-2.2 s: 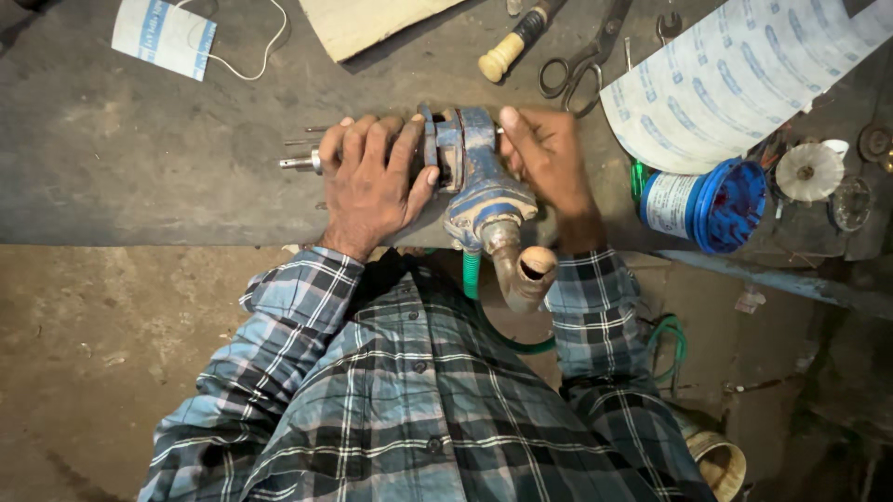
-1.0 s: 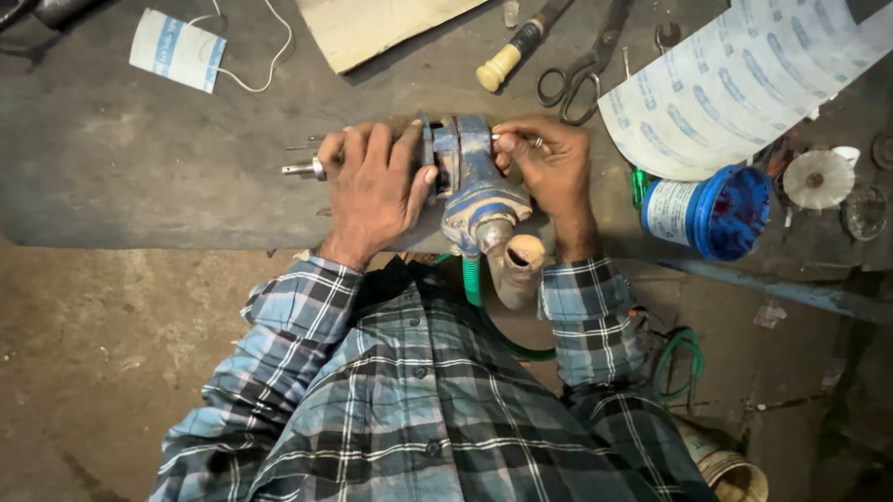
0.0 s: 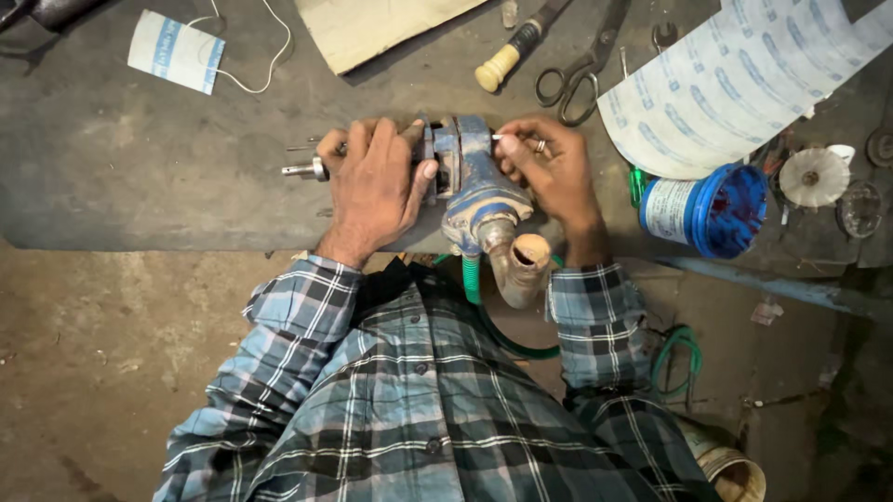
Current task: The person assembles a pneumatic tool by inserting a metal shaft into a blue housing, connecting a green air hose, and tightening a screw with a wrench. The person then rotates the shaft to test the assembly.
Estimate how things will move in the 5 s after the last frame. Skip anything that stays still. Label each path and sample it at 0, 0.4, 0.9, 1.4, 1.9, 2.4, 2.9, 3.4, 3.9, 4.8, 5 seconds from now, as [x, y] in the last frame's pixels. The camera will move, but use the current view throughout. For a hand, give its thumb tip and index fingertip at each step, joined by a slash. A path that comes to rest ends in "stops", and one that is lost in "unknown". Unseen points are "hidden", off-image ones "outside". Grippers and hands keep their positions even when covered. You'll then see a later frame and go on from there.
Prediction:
blue metal pump assembly with bent pipe: [470, 174] [471, 175] [489, 179] [488, 180] [479, 178] [473, 175] [459, 172] [442, 182] [474, 194] [470, 205] [470, 205]
small silver bolt: [497, 137] [501, 137] [520, 138] [519, 140] [507, 141] [497, 139] [499, 145] [502, 152] [506, 160] [497, 170] [497, 168]
left hand: [434, 163]/[415, 122] [442, 165]/[418, 123] [471, 172]/[451, 118] [468, 176]/[445, 120] [460, 176]/[437, 121] [453, 174]/[429, 119] [438, 174]/[413, 120] [426, 178]/[398, 122] [446, 230]/[429, 146] [456, 244]/[421, 150] [458, 244]/[422, 149]
right hand: [516, 132]/[504, 144] [519, 129]/[505, 140] [529, 135]/[523, 131] [530, 124]/[520, 159] [512, 129]/[509, 157] [505, 122]/[501, 153] [482, 139]/[480, 131] [512, 240]/[464, 177] [462, 313]/[489, 287] [511, 175]/[515, 165] [505, 169]/[511, 166]

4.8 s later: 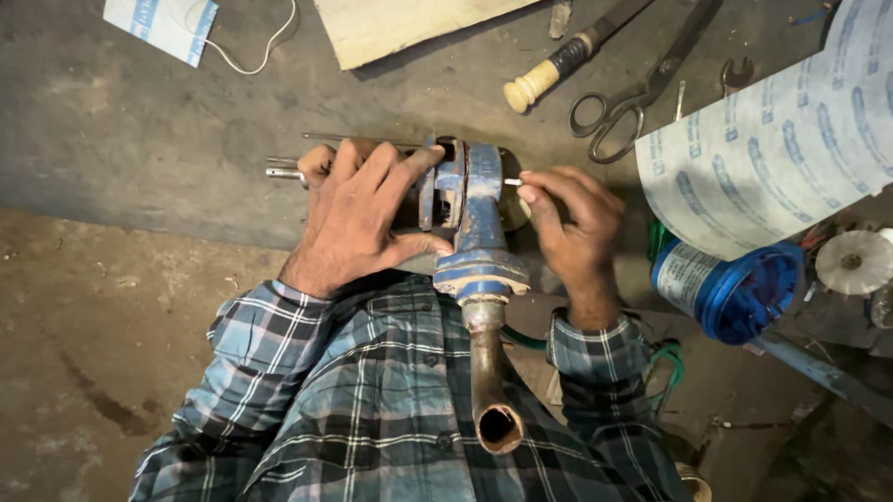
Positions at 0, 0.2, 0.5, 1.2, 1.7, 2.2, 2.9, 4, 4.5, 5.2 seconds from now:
blue metal pump assembly with bent pipe: [474, 216] [475, 217] [478, 216] [487, 216] [490, 216] [492, 216] [488, 217] [483, 213] [473, 206] [451, 195]
left hand: [452, 255]/[434, 147] [454, 255]/[435, 146] [456, 255]/[436, 145] [463, 256]/[446, 143] [466, 255]/[448, 145] [465, 255]/[454, 150] [460, 253]/[447, 154] [452, 266]/[450, 136] [442, 264]/[438, 125] [427, 245]/[403, 115]
right hand: [527, 186]/[534, 176] [522, 181]/[529, 177] [521, 172]/[524, 191] [537, 180]/[537, 174] [537, 171]/[533, 202] [540, 178]/[535, 176] [542, 180]/[538, 188] [528, 173]/[532, 176] [520, 159]/[518, 193] [575, 196]/[584, 189]

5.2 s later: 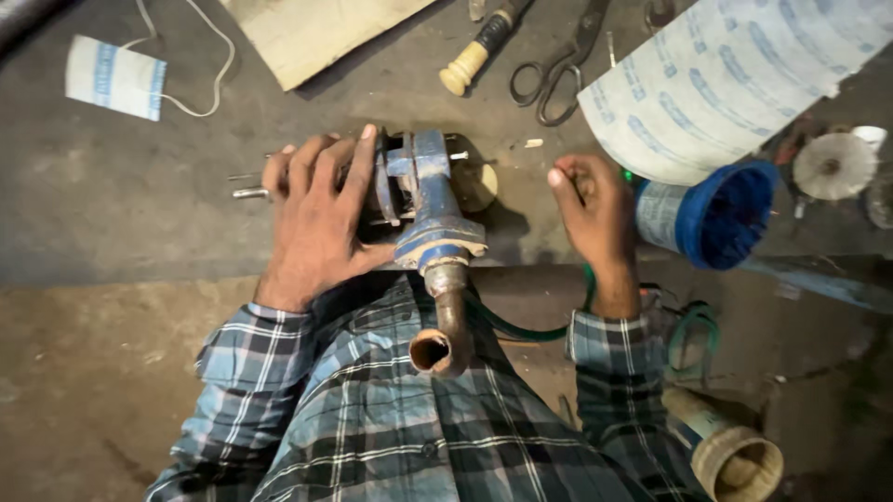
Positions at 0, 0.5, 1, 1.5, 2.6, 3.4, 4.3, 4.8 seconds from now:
blue metal pump assembly with bent pipe: [428, 195] [410, 179] [434, 170] [469, 193] [426, 198] [436, 195] [435, 203] [429, 198]
left hand: [417, 249]/[366, 130] [406, 240]/[342, 110] [421, 231]/[366, 103] [423, 233]/[418, 131] [396, 228]/[362, 141] [403, 131]/[386, 127] [397, 139]/[382, 136] [391, 133]/[379, 131]
right hand: [553, 174]/[561, 165] [590, 169]/[583, 155] [664, 174]/[645, 145] [571, 232]/[570, 209] [461, 154]/[464, 154] [467, 156]/[469, 146] [463, 165]/[468, 156] [488, 127]/[479, 153]

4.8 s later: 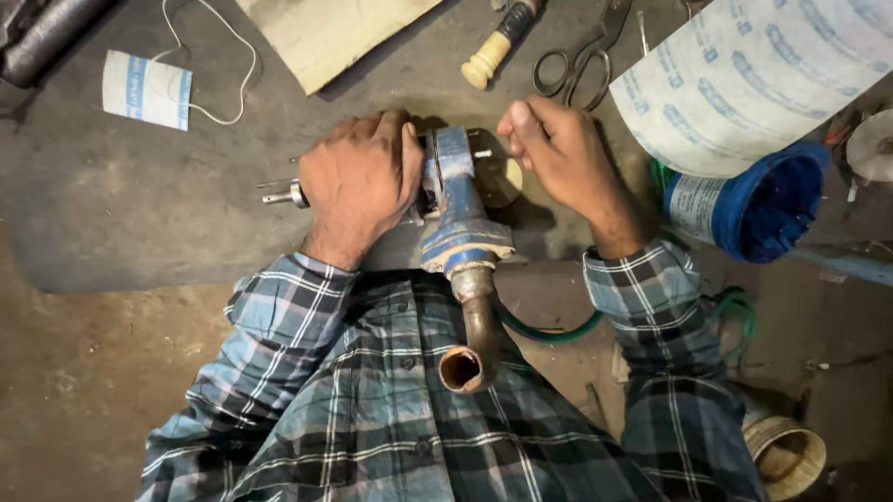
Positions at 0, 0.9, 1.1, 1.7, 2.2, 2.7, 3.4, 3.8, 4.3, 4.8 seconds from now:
right hand: [510, 117]/[502, 144] [486, 138]/[485, 129] [490, 155]/[473, 123] [471, 119]/[487, 131] [481, 117]/[487, 141] [482, 121]/[479, 145] [485, 123]/[485, 146] [484, 118]/[485, 135] [487, 130]/[485, 138] [489, 131]/[485, 132]

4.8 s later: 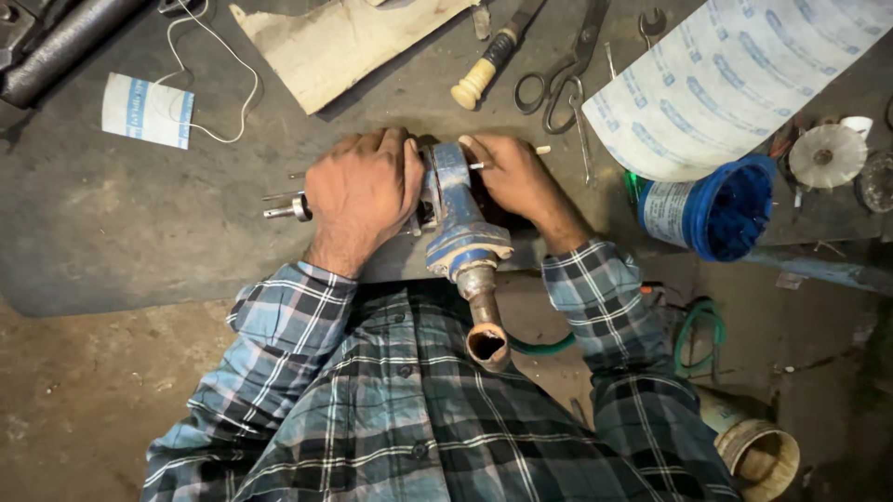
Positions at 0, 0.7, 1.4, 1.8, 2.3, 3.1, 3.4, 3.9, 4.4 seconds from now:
right hand: [470, 151]/[466, 153] [467, 146]/[470, 154] [468, 144]/[470, 147] [469, 145]/[469, 145] [468, 148]/[467, 145] [469, 145]/[470, 144] [467, 143]/[467, 147] [482, 158]/[463, 137] [539, 137]/[545, 131]

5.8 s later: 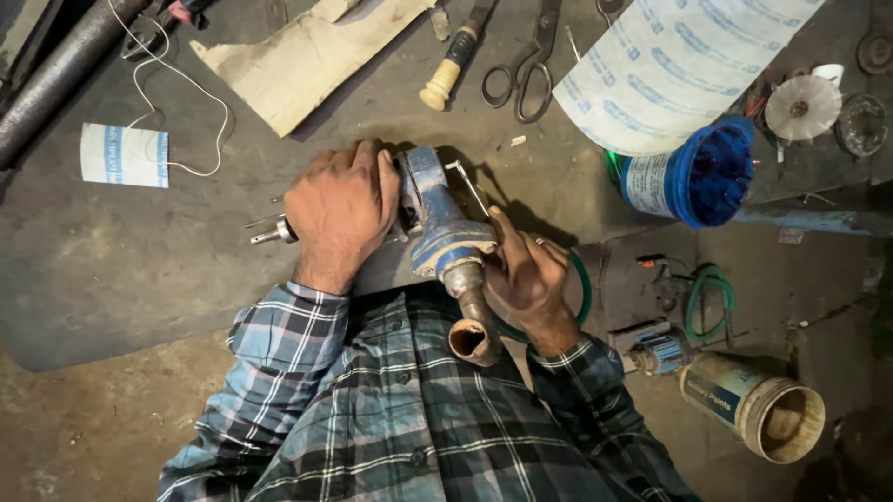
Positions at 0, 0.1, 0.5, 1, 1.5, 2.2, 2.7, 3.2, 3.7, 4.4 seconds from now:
blue metal pump assembly with bent pipe: [431, 206] [431, 206] [430, 204] [427, 203] [427, 202] [427, 203] [427, 200] [428, 198] [434, 203] [453, 209]
small silver wrench: [476, 194] [478, 193] [475, 194] [476, 193] [477, 195] [476, 192] [481, 192] [500, 179] [499, 168] [483, 157]
left hand: [387, 155]/[375, 157] [386, 155]/[374, 156] [385, 154]/[373, 154] [382, 152]/[372, 154] [383, 153]/[371, 155] [382, 153]/[372, 153] [382, 155]/[370, 156] [382, 152]/[370, 154] [387, 156]/[374, 160] [408, 162]/[390, 167]
right hand: [483, 244]/[498, 201] [482, 243]/[498, 201] [491, 240]/[495, 206] [475, 231]/[491, 191] [470, 230]/[489, 192] [473, 224]/[489, 192] [496, 230]/[494, 189] [494, 170]/[494, 160] [509, 141]/[504, 156] [513, 125]/[513, 147]

